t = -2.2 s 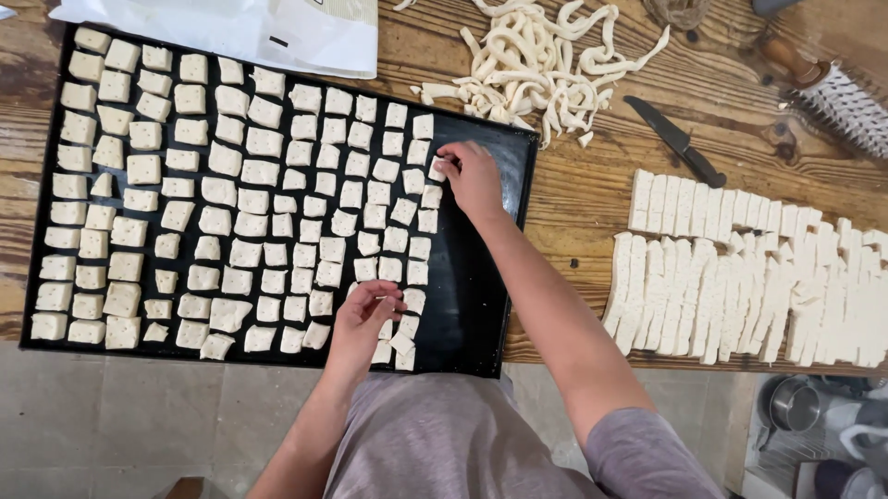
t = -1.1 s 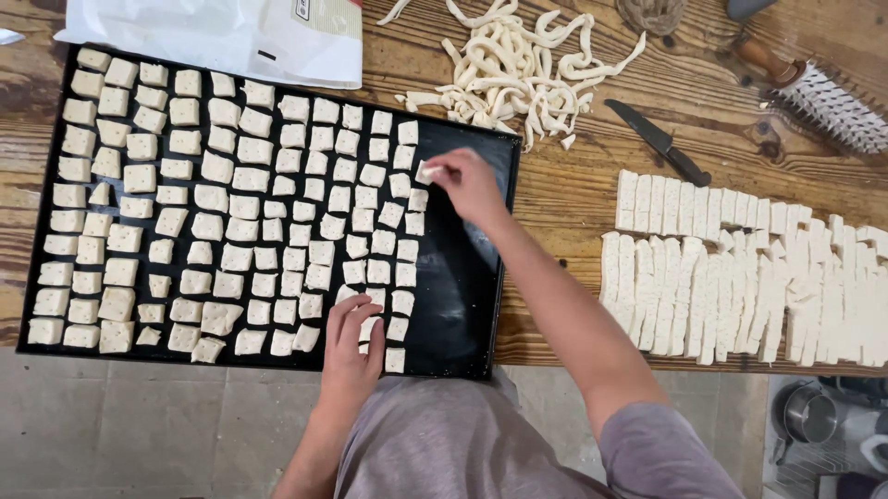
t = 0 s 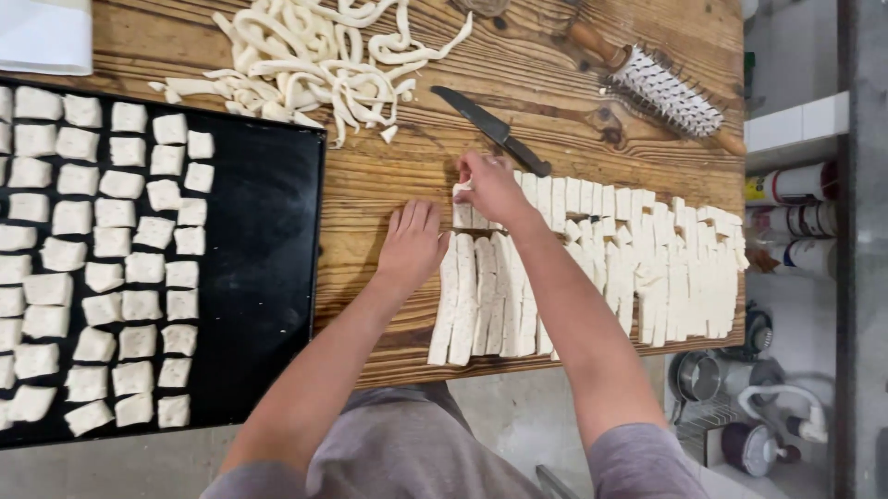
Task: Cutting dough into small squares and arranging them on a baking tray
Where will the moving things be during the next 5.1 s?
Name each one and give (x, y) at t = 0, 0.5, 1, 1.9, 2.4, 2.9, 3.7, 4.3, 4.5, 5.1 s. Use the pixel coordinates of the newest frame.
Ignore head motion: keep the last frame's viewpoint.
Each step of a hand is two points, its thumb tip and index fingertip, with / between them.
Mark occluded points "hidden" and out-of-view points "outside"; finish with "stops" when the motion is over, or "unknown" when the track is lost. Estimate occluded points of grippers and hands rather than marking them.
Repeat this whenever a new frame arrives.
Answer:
short dough strip: (462, 202) (481, 203) (310, 348) outside outside outside outside (74, 464) (116, 435) (219, 340)
small dough square: hidden hidden (345, 285) (218, 398) stops
small dough square: hidden hidden hidden hidden hidden hidden hidden (204, 374) (232, 356) (222, 366)
left hand: (448, 237)/(439, 209) (467, 218)/(467, 204) (313, 350)/(314, 325) outside unknown
right hand: (451, 204)/(461, 177) (479, 203)/(478, 195) (340, 294)/(340, 271) outside outside outside outside (193, 385)/(208, 360) (217, 364)/(224, 350) (214, 330)/(220, 320)

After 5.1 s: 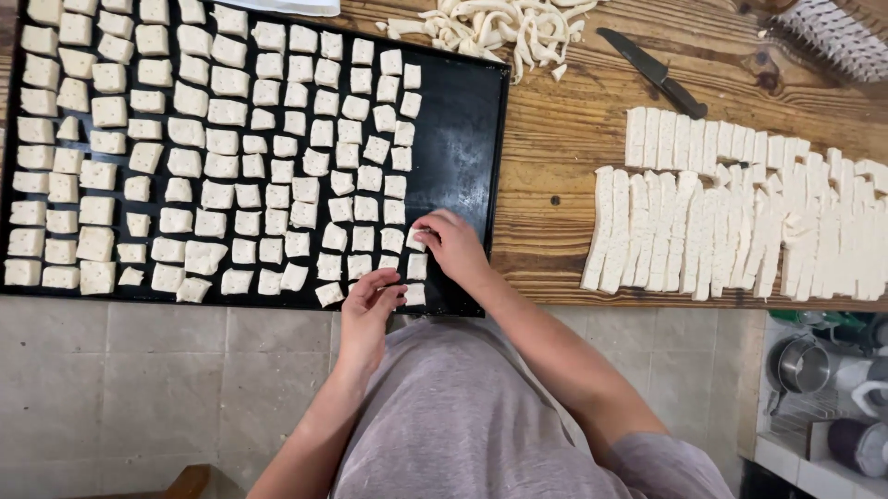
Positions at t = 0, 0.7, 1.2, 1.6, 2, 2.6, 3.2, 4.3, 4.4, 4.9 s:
long dough strip: (599, 229) (629, 224) (682, 198) (682, 195) (564, 201) (374, 260) (387, 213) (383, 163) (381, 153) (396, 125)
small dough square: hidden hidden hidden hidden hidden (417, 211) hidden (415, 173) stops
left hand: (397, 290)/(393, 272) (593, 256)/(569, 218) (615, 244)/(604, 223) (618, 200)/(620, 191) (540, 208)/(514, 184) (380, 256)/(382, 243) (411, 232)/(409, 220) (411, 203)/(407, 189) (405, 197)/(403, 184) (412, 173)/(404, 164)
right hand: (411, 233)/(414, 226) (593, 199)/(602, 181) (632, 200)/(642, 173) (647, 159)/(650, 142) (544, 189)/(536, 179) (413, 204)/(419, 188) (419, 181)/(411, 171) (415, 117)/(419, 104) (422, 108)/(425, 99) (419, 80)/(428, 64)

